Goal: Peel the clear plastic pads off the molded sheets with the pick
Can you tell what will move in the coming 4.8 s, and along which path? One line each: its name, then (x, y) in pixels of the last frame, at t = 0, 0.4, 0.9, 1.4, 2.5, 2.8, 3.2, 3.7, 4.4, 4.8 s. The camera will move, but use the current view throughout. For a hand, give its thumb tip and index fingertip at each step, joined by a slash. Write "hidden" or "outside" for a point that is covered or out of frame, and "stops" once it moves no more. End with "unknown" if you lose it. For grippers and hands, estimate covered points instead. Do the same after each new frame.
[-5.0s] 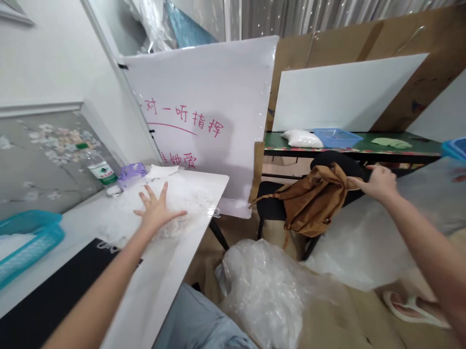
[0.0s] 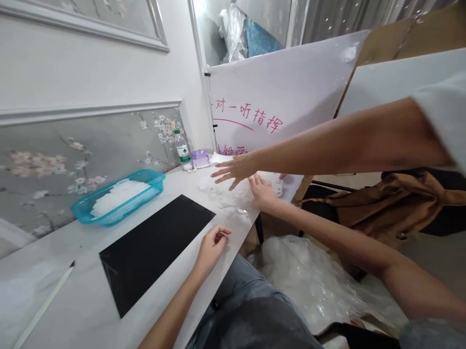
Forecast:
small red thread snips: hidden hidden hidden (216, 182) (216, 182) (216, 182) (216, 182) (215, 183) (182, 181) (182, 175)
left hand: (226, 238)/(230, 235) (217, 234)/(220, 234) (211, 232)/(214, 233) (212, 232)/(214, 233) (206, 232)/(210, 233) (206, 233)/(210, 230) (208, 234)/(204, 224) (206, 235)/(203, 225) (207, 239)/(206, 227) (208, 241)/(207, 228)
right hand: (255, 201)/(248, 176) (233, 261)/(225, 258) (220, 266)/(218, 264) (220, 266)/(218, 264) (220, 266)/(218, 264) (221, 266)/(219, 265) (220, 269)/(219, 269) (215, 187)/(219, 184) (187, 182)/(189, 179) (185, 178)/(187, 175)

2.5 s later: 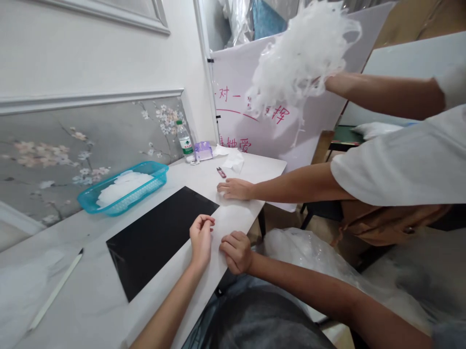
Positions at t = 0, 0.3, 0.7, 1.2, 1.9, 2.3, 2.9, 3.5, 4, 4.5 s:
small red thread snips: (221, 173) (221, 173) (221, 173) (218, 174) (184, 172) (183, 167) (185, 173) stops
left hand: (210, 222)/(213, 223) (209, 223)/(213, 220) (211, 225)/(207, 214) (209, 225)/(205, 215) (210, 230)/(208, 218) (211, 231)/(210, 218) (209, 229)/(209, 218) (188, 266)/(195, 267) (188, 269)/(195, 271) (179, 271)/(185, 268)
right hand: (223, 255)/(222, 253) (225, 255)/(222, 254) (223, 258)/(222, 258) (217, 179)/(222, 175) (189, 173)/(191, 171) (187, 170)/(189, 167) (214, 188)/(215, 189) (245, 203)/(240, 195) (244, 183)/(241, 184) (220, 192)/(220, 182)

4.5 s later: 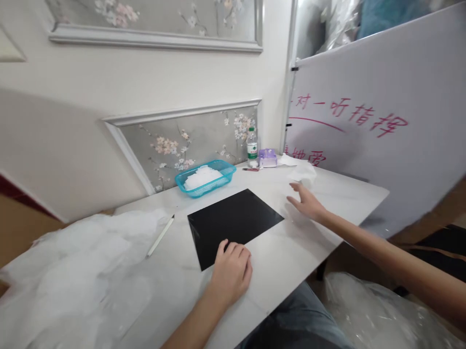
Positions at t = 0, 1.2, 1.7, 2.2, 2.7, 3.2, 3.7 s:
white pen-shaped pick: (161, 236) (175, 220) (175, 216) stops
left hand: (243, 256)/(248, 256) (180, 239)/(179, 229) (131, 250)/(118, 242) (140, 230)/(141, 231) (115, 251)/(90, 231) (109, 235)/(86, 221) (58, 251)/(81, 239)
right hand: (289, 197)/(289, 187) (274, 218)/(270, 213) (274, 219)/(271, 214) (274, 219)/(271, 214) (274, 218)/(270, 213) stops

